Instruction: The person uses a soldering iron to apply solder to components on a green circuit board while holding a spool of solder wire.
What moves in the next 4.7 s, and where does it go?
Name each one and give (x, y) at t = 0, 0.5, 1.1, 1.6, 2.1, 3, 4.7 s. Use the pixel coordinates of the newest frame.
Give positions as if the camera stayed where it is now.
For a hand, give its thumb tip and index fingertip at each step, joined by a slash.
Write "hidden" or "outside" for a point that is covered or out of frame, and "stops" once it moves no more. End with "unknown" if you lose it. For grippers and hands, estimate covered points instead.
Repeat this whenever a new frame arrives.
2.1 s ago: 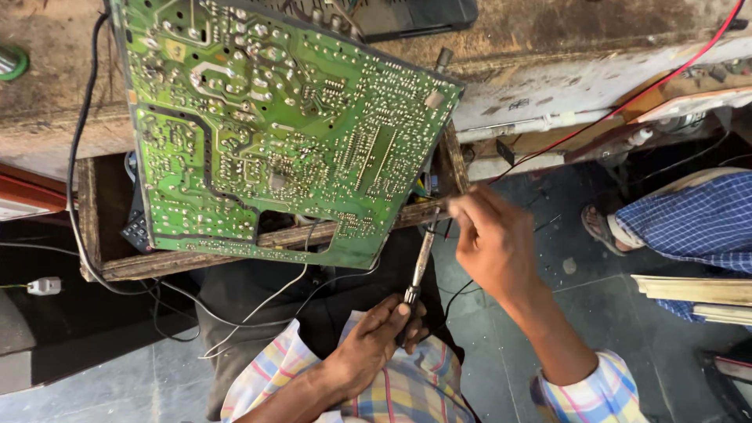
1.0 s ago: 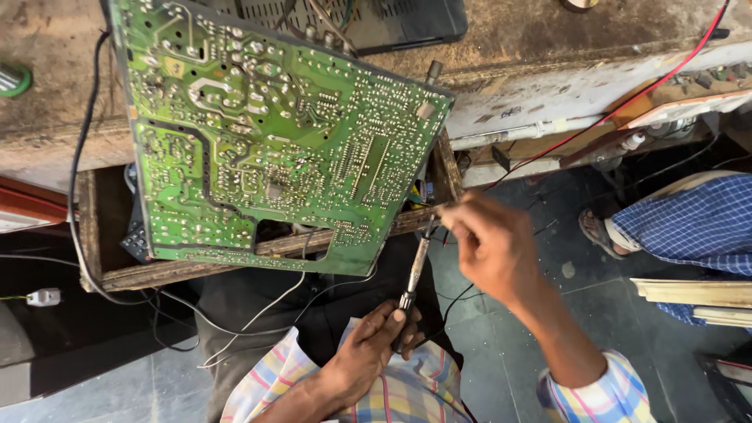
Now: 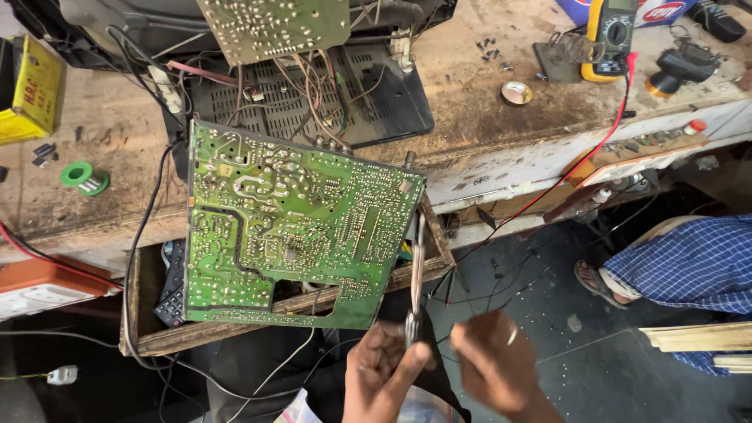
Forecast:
soldering iron: (415, 300) (511, 273) (597, 167) (590, 136) (582, 133) (533, 165) hidden
left hand: (423, 352)/(417, 337) (492, 312)/(496, 294) (525, 351)/(523, 304) (295, 367)/(294, 360) (253, 359)/(250, 350) (254, 349)/(255, 342) (224, 335)/(219, 321)
right hand: (459, 326)/(453, 317) (477, 312)/(500, 300) (645, 194)/(651, 188) (625, 158)/(626, 149) (618, 152)/(618, 146) (587, 173)/(578, 177) unknown

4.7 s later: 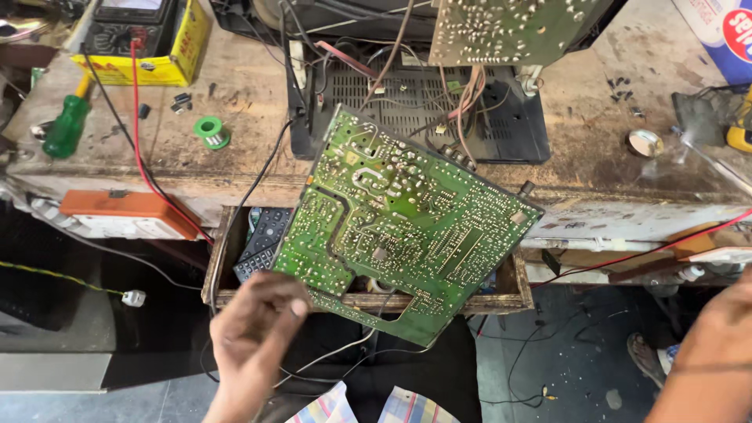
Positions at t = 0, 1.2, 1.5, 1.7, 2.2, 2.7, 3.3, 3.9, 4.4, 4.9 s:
soldering iron: hidden (572, 271) (533, 275) (488, 277) (499, 278) (559, 266) (535, 260) (540, 260) (534, 261) (540, 261)
green solder wire spool: (211, 132) (207, 115) (390, 307) (429, 334) (419, 325) (357, 231) (381, 218) (376, 219) stops
left hand: (300, 306)/(299, 290) (222, 124)/(206, 100) (392, 320)/(400, 291) (442, 358)/(453, 328) (445, 337)/(438, 315) (384, 224)/(369, 215) (402, 212)/(387, 199) (398, 213)/(384, 198) stops

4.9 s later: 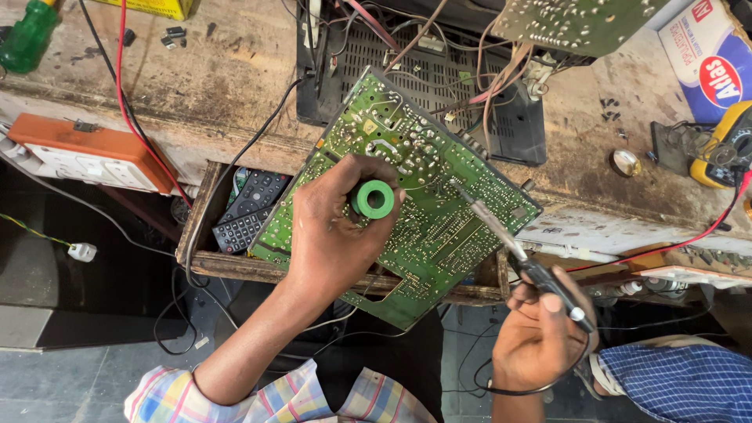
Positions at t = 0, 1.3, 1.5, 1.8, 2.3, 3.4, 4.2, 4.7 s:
soldering iron: (521, 257) (594, 252) (621, 258) (584, 279) (513, 266) stops
right hand: (554, 299)/(562, 274) (615, 289)/(615, 272) (639, 301)/(630, 284) (622, 318)/(602, 301) (555, 308)/(540, 284) (543, 306)/(538, 282) stops

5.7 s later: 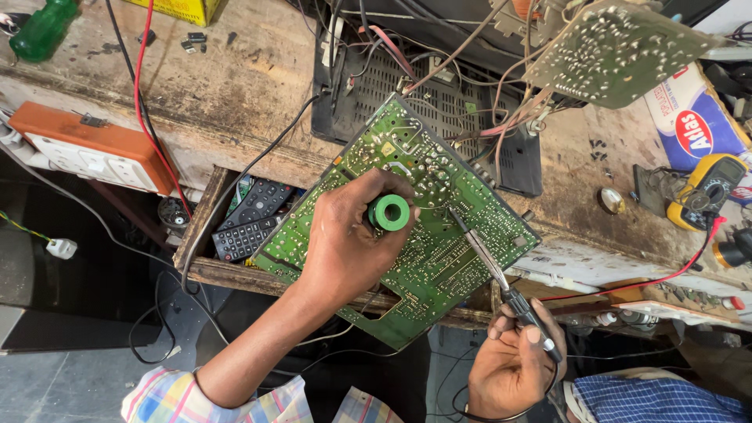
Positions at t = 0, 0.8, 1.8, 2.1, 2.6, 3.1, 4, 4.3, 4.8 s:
green solder wire spool: (390, 213) (388, 213) (390, 215) (395, 216) (396, 216) (394, 216) (386, 216) (378, 216) (370, 221)
left hand: (414, 213)/(406, 196) (414, 214)/(404, 196) (415, 216)/(406, 197) (418, 216)/(410, 199) (419, 215)/(412, 196) (418, 216)/(411, 196) (412, 215)/(401, 198) (407, 215)/(394, 201) (396, 219)/(385, 206)

